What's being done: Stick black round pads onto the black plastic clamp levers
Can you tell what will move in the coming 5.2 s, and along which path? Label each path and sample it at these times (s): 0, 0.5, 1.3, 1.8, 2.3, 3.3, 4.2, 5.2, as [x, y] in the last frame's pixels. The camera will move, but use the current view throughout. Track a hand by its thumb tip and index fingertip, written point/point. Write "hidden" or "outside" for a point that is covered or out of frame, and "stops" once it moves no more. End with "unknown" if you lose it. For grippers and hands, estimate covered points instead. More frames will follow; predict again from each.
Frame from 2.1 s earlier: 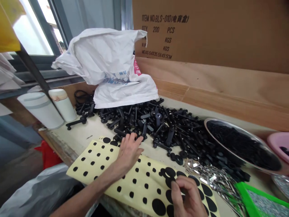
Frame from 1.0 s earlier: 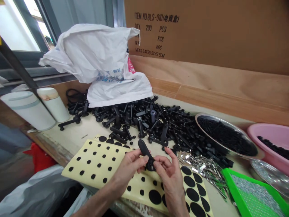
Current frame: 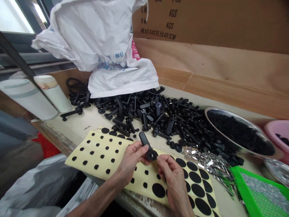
black round pad: [152, 156] [152, 155] [153, 155] [150, 163] hidden hidden hidden hidden
black round pad: [158, 190] [158, 190] [158, 190] [158, 190] [158, 190] [158, 190] [155, 198] [168, 161]
left hand: [149, 145]/[152, 149] [149, 145]/[152, 148] [152, 153]/[150, 146] [147, 156]/[150, 142] [84, 183]/[92, 170] [155, 204]/[159, 184] [147, 201]/[154, 184] [128, 135]/[133, 129]
right hand: [158, 156]/[157, 165] [158, 156]/[157, 164] [163, 158]/[157, 159] [159, 159]/[154, 159] [164, 195]/[164, 193] [169, 190]/[167, 182] [166, 198]/[166, 205] unknown

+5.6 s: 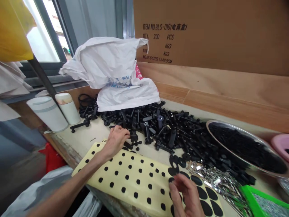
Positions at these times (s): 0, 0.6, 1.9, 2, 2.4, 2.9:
black plastic clamp lever: [126, 136] [151, 163] [150, 159] stops
black round pad: [174, 162] [158, 173] [155, 169] [160, 170] [155, 169] [155, 169]
left hand: [129, 136]/[132, 137] [149, 153]/[147, 144] [152, 157]/[156, 159] stops
right hand: [169, 182]/[176, 171] [164, 166]/[170, 158] [162, 172]/[162, 181] [166, 172]/[166, 182] [161, 172]/[161, 181] [161, 172]/[161, 181]

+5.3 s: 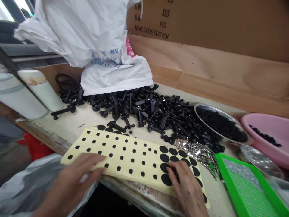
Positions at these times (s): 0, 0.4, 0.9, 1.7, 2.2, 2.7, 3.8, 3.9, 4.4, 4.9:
black plastic clamp lever: [117, 127] [117, 127] [117, 127] [117, 127] [119, 128] [141, 138] stops
black round pad: [165, 168] [164, 168] [165, 169] [160, 153] [173, 149] [154, 146] [147, 147] stops
left hand: [100, 175]/[108, 164] [166, 183]/[165, 165] [167, 197]/[164, 169] [158, 154]/[157, 158] [117, 125]/[121, 126] [142, 135]/[143, 139] [145, 136]/[145, 140] stops
right hand: [171, 168]/[169, 166] [171, 169]/[170, 172] [170, 172]/[171, 178] [166, 154]/[166, 157] [177, 153]/[178, 155] [161, 148]/[160, 156] [153, 148]/[152, 155] stops

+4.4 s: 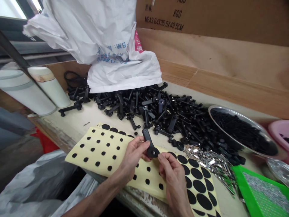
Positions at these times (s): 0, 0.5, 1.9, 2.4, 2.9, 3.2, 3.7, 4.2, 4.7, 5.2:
black round pad: [174, 191] [174, 191] [174, 191] [174, 191] [174, 191] [174, 191] [174, 191] [177, 203] [178, 173] [188, 170]
left hand: [151, 140]/[151, 144] [152, 140]/[151, 145] [156, 151]/[154, 143] unknown
right hand: [160, 154]/[159, 162] [159, 154]/[159, 161] [169, 154]/[162, 154] [195, 175]/[190, 170] [186, 197]/[182, 194] [185, 197]/[182, 191] [187, 196]/[183, 192] [189, 203]/[189, 213] [194, 180]/[190, 173] [196, 173]/[194, 180]

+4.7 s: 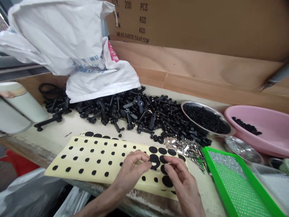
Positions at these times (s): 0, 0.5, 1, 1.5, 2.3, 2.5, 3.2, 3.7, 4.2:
black plastic clamp lever: [145, 130] [145, 130] [149, 132] [135, 143] [131, 143] stops
black round pad: [154, 162] [161, 157] [176, 150] [143, 150] [136, 151] stops
left hand: [151, 163]/[150, 169] [159, 155]/[159, 164] [149, 132]/[150, 133] [139, 144]/[141, 140] [132, 141]/[135, 142] [132, 141]/[134, 142] [131, 142]/[134, 141] [134, 146]/[133, 141] [135, 148]/[134, 143]
right hand: [166, 164]/[164, 160] [168, 158]/[167, 165] [181, 157]/[182, 157] [145, 155]/[153, 142] [142, 150]/[142, 159] [142, 150]/[142, 158] [141, 149]/[141, 157] [140, 150]/[141, 157] [143, 151]/[141, 156]

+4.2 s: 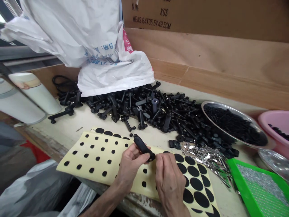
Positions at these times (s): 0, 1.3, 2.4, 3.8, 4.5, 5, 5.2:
black plastic clamp lever: [141, 119] [141, 119] [141, 119] [140, 117] [166, 147] [161, 146] [161, 146]
black round pad: [168, 155] [168, 155] [168, 157] [189, 152] [177, 156] [175, 156] [169, 157]
right hand: [159, 157]/[156, 162] [175, 158]/[173, 156] [174, 158]/[172, 160] [198, 157]/[197, 160] [178, 162]/[195, 148] [185, 156]/[185, 166] [178, 157]/[179, 167]

